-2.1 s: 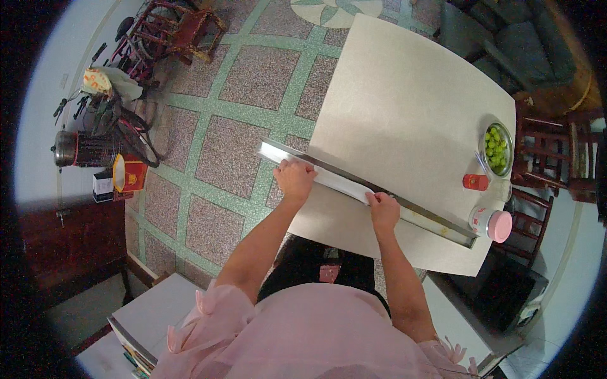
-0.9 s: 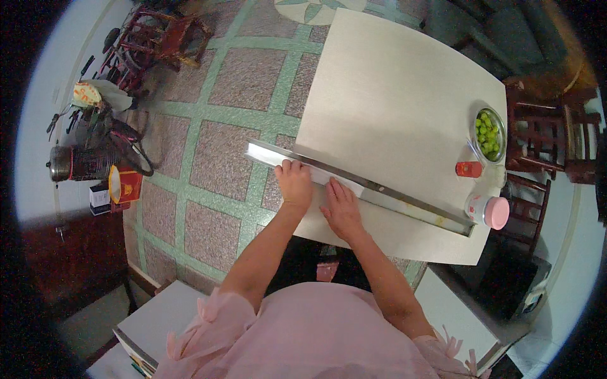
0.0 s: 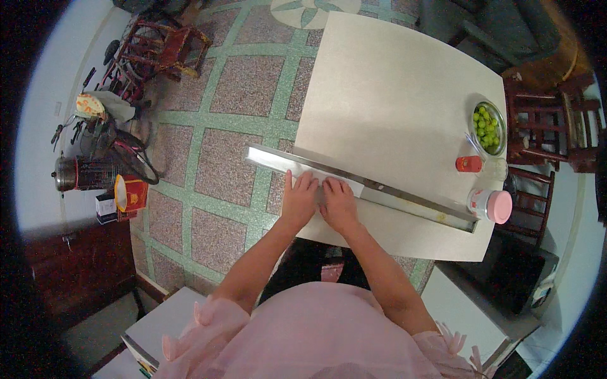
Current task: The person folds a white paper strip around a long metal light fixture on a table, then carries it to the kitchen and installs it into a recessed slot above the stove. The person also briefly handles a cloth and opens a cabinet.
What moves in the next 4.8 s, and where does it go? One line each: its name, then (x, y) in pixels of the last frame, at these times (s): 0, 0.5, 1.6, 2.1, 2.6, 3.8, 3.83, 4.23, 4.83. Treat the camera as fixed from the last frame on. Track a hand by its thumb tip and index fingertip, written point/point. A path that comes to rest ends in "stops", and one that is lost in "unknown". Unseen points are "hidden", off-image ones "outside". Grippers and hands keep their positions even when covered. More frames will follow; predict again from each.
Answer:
white paper towel: hidden hidden hidden outside outside (445, 295) (440, 291) (393, 269) (389, 259)
left hand: (312, 197)/(316, 183) (313, 194)/(312, 182) (442, 300)/(444, 287) (445, 320)/(454, 310) (451, 321)/(462, 314) (432, 308)/(438, 293) (428, 303)/(433, 289) (372, 248)/(375, 240) (348, 239)/(361, 235)
right hand: (322, 205)/(326, 183) (339, 210)/(351, 189) outside outside outside (471, 295)/(459, 275) (472, 290)/(455, 272) (423, 265)/(419, 252) (421, 254)/(417, 249)

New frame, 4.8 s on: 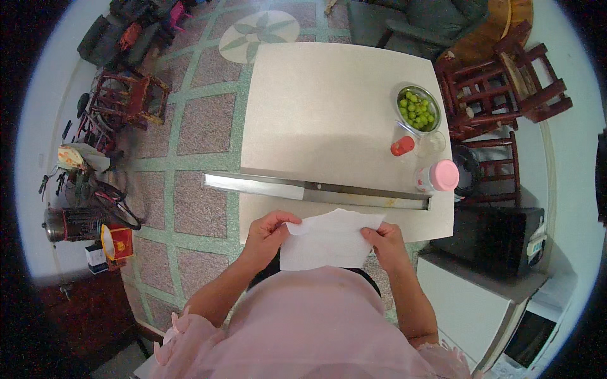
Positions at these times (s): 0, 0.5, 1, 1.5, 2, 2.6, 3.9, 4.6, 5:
white paper towel: (328, 241) (325, 242) (319, 238) (319, 234) (316, 233) (319, 209) (323, 195) (326, 195) (330, 197)
left hand: (286, 228)/(295, 222) (281, 234)/(286, 232) (291, 231)/(291, 215) (283, 226)/(290, 226) (286, 232)/(287, 227) (293, 206)/(288, 206) (310, 199)/(307, 195) (308, 197)/(305, 193) (314, 211)/(317, 194)
right hand: (362, 232)/(357, 229) (367, 227)/(365, 231) (353, 232)/(352, 218) (354, 232)/(351, 229) (351, 235)/(345, 232) (350, 211)/(352, 212) (348, 203)/(351, 198) (329, 215)/(340, 196) (336, 214)/(348, 197)

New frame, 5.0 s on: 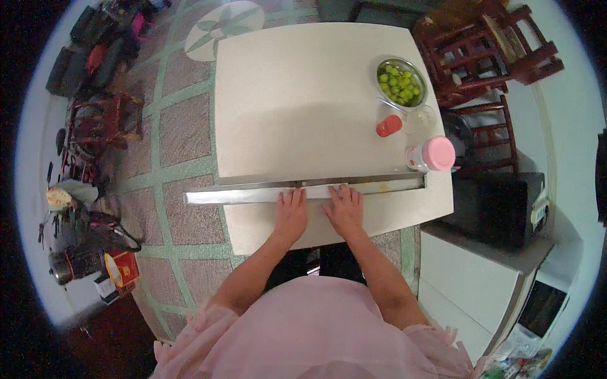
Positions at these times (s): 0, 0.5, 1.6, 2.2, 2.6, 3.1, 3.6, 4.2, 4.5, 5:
white paper towel: hidden hidden (508, 349) (522, 362) (485, 275) (405, 262) (369, 242) (394, 266) (389, 257) (375, 239)
left hand: (303, 208)/(303, 190) (304, 219)/(313, 203) (406, 260)/(417, 251) (441, 280)/(455, 269) (465, 282)/(468, 277) (390, 262)/(391, 251) (338, 234)/(345, 227) (358, 264)/(363, 265) (370, 262)/(366, 252) (344, 243)/(343, 239)
right hand: (327, 207)/(336, 188) (420, 277)/(437, 263) (514, 352)/(512, 348) (516, 359)/(516, 356) (498, 284)/(492, 277) (433, 256)/(424, 246) (400, 236)/(394, 233) (424, 237)/(421, 237) (413, 236)/(411, 225) (402, 227)/(397, 215)

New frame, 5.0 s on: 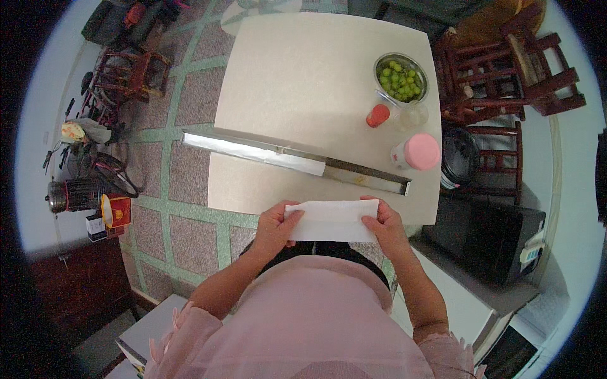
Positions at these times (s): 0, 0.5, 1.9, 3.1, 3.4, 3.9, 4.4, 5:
white paper towel: (332, 220) (320, 220) (347, 177) stops
left hand: (299, 213)/(301, 210) (283, 215)/(292, 217) (321, 175)/(316, 174) (324, 196)/(326, 176) (324, 195)/(332, 177) (320, 192)/(331, 172) (322, 191)/(331, 173) (314, 182)/(323, 161)
right hand: (364, 216)/(362, 203) (366, 220)/(358, 224) (373, 187)/(381, 189) (372, 187)/(380, 192) (354, 197)/(361, 184) (357, 197)/(375, 179) (344, 193)/(359, 177) (419, 273)/(444, 267)

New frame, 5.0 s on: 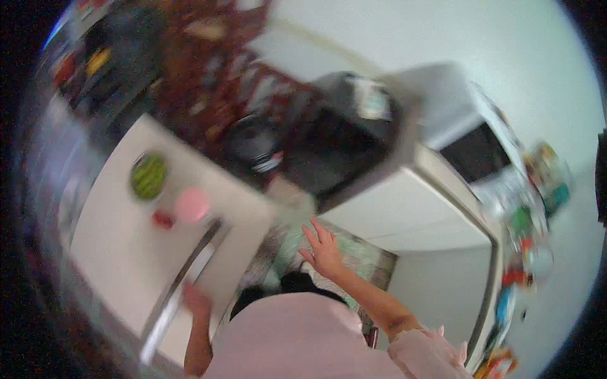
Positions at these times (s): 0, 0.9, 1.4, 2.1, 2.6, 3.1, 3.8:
white paper towel: hidden hidden (494, 195) (352, 219) (270, 258) (232, 270) (232, 284)
left hand: (204, 293)/(189, 279) (232, 279)/(220, 265) (267, 285)/(259, 268) (344, 237)/(341, 223) (252, 275)/(254, 269) (205, 288)/(207, 281) (221, 308)/(216, 307)
right hand: (306, 250)/(309, 226) (487, 189)/(489, 189) (510, 185)/(505, 179) (384, 202)/(360, 204) (294, 234)/(282, 232) (245, 241)/(239, 241) (239, 247)/(231, 244)

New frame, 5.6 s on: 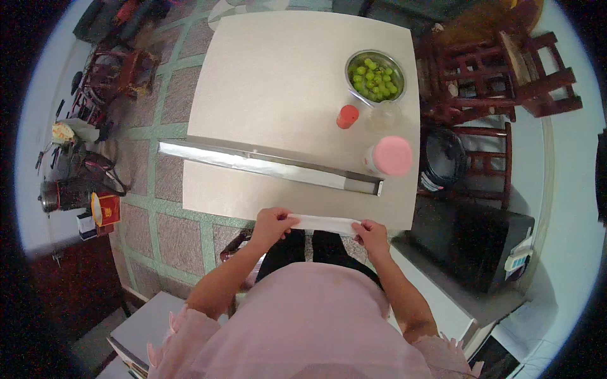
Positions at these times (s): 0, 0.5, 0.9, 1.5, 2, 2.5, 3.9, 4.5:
white paper towel: (323, 225) (344, 182) (344, 182) (348, 184) (347, 183) (348, 183) (341, 180) (343, 182)
left hand: (296, 221)/(294, 219) (321, 182)/(318, 174) (355, 200)/(364, 187) (364, 205)/(372, 190) (354, 207)/(368, 195) (358, 209)/(368, 198) (303, 192)/(307, 178) (287, 172)/(284, 169)
right hand: (353, 227)/(354, 228) (373, 189)/(378, 189) (374, 188)/(380, 189) (385, 194)/(380, 194) (386, 196)/(380, 195) (385, 197)/(380, 195) (342, 190)/(334, 177) (340, 193)/(336, 177)

